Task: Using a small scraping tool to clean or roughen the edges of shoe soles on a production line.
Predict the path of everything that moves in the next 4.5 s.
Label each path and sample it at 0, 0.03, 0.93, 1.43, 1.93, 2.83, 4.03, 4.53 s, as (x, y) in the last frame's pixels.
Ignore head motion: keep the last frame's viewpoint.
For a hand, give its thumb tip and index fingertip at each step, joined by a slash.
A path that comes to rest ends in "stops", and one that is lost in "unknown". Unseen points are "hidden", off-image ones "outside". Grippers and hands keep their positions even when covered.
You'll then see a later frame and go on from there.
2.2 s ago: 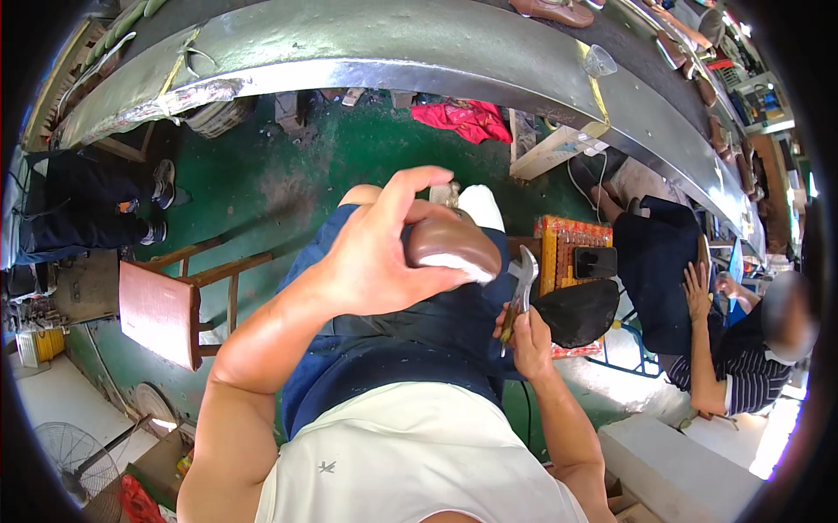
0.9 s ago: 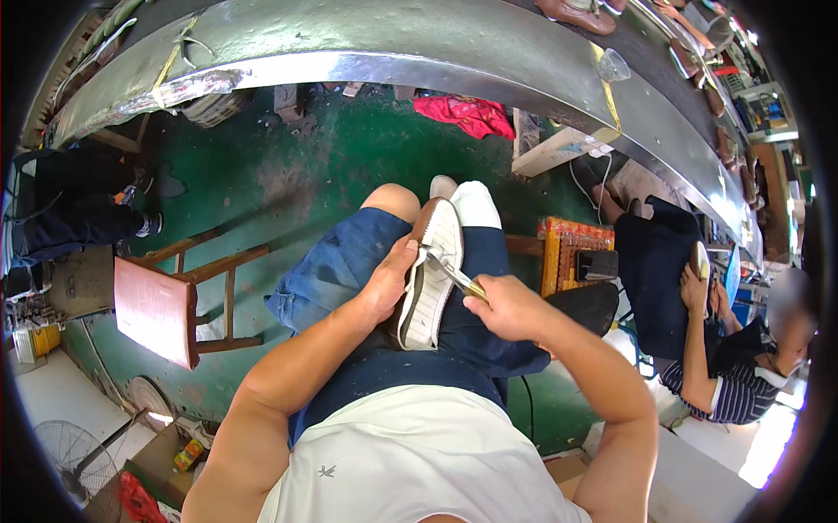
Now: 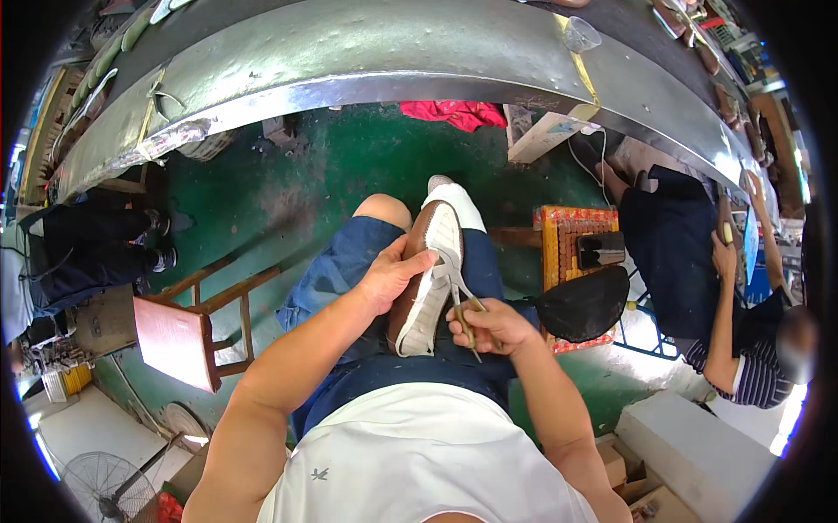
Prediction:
metal lasting pliers: (457, 288) (458, 287) (482, 261) (468, 319) (465, 339) (501, 307) (474, 305) (484, 307)
brown shoe with white underside: (427, 278) (427, 278) (424, 280) (434, 282) (437, 280) (426, 275) (428, 297) (431, 298)
left hand: (436, 252)/(433, 236) (437, 252)/(432, 236) (444, 258)/(430, 240) (445, 277)/(430, 243) (438, 297)/(410, 245) (437, 260)/(427, 236) (443, 270)/(441, 255) (448, 275)/(441, 253)
right hand: (458, 316)/(446, 317) (465, 316)/(451, 317) (491, 281)/(498, 297) (483, 343)/(491, 333) (479, 360)/(488, 354) (498, 340)/(502, 340) (483, 330)/(459, 334) (482, 328)/(483, 337)

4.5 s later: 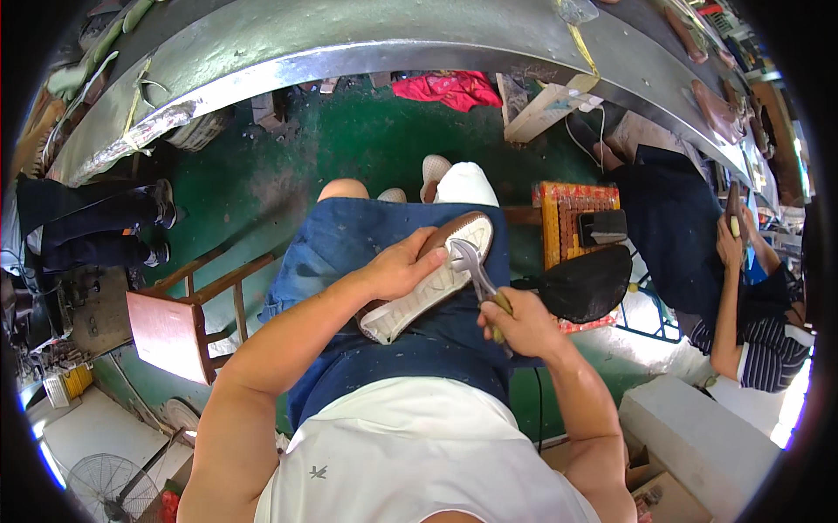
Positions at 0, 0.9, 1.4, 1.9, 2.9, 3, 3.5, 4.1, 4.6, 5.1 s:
metal lasting pliers: (482, 284) (502, 287) (517, 252) (505, 265) (643, 59) (643, 60) (644, 67) (637, 56) (627, 60) (504, 250)
brown shoe with white underside: (426, 277) (441, 282) (436, 283) (429, 280) outside outside outside stops
brown shoe with white underside: hidden hidden hidden hidden outside outside outside outside outside (265, 5)
left hand: (443, 251)/(435, 230) (472, 261)/(454, 252) (467, 261)/(451, 252) (456, 276)/(448, 246) outside outside outside outside (273, 68)/(239, 50) outside
right hand: (481, 306)/(482, 317) (512, 314)/(522, 312) (509, 288)/(512, 291) (509, 285)/(511, 288) (641, 73)/(654, 71) (642, 73)/(655, 72) (643, 79)/(656, 75) (636, 71)/(650, 67) (620, 80)/(640, 72) (488, 282)/(490, 275)

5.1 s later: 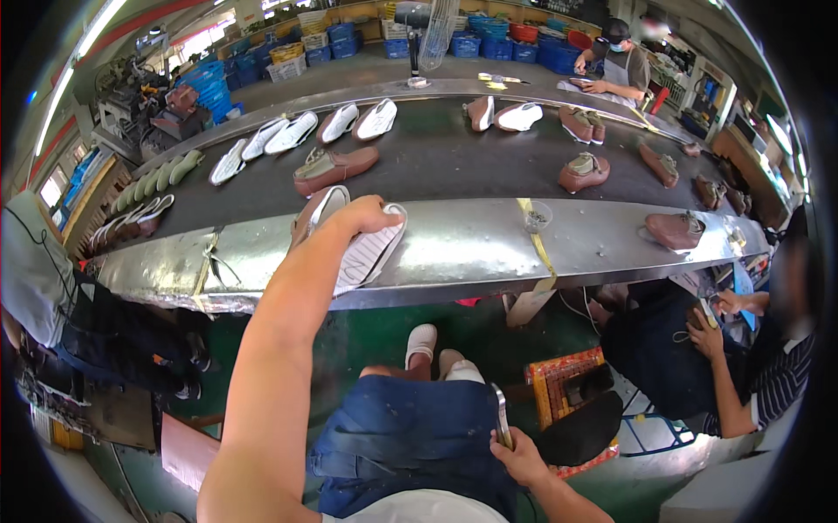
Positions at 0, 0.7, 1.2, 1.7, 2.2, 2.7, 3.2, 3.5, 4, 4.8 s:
metal lasting pliers: (501, 421) (449, 444) (431, 417) (420, 414) (396, 391) (433, 389) (477, 436) (490, 430) (459, 454) (475, 429)
brown shoe with white underside: (367, 248) (399, 440) (392, 444) (394, 434) (389, 430) (398, 425) (436, 434) (441, 431) stops
left hand: (401, 226)/(379, 212) (401, 418)/(399, 385) (391, 412)/(393, 388) (387, 397)/(386, 379) (383, 397)/(383, 376) (387, 419)/(378, 400) (416, 449)/(423, 404) (429, 461)/(427, 417) (415, 435)/(425, 424) (437, 438)/(441, 412)
right hand: (489, 445)/(493, 441) (453, 474)/(447, 465) (442, 444)/(447, 440) (429, 436)/(443, 428) (405, 407)/(421, 409) (424, 416)/(438, 411) (464, 452)/(463, 442) (488, 457)/(492, 448) (478, 466)/(479, 454) (489, 449)/(493, 443)

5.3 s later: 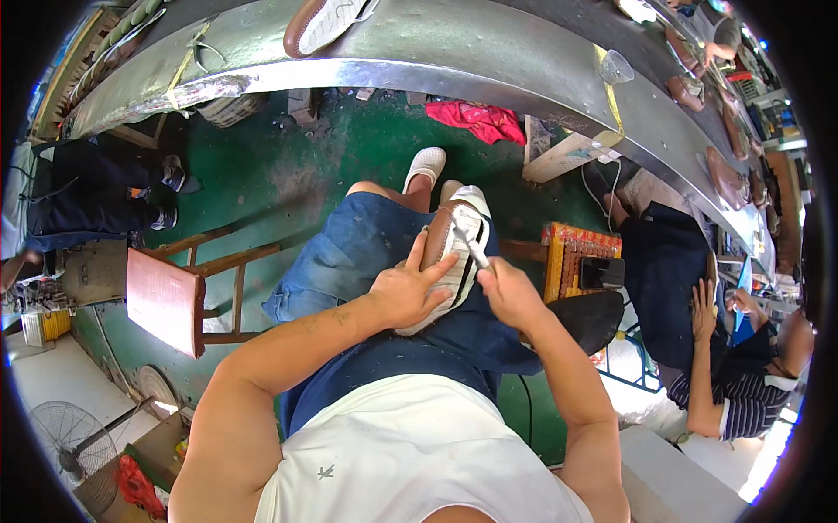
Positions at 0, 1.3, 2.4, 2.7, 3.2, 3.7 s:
metal lasting pliers: (475, 252) (496, 301) (458, 287) (466, 278) (459, 290) (498, 267)
left hand: (436, 293)/(445, 255) (451, 264)/(448, 234) (437, 256)/(434, 226) (439, 260)/(431, 226) (434, 263)/(450, 232) (437, 263)/(455, 239)
right hand: (478, 273)/(487, 278) (494, 334)/(491, 322) (461, 316)/(464, 300) (472, 310)/(473, 293) (456, 306)/(446, 309) (502, 288)/(493, 296)

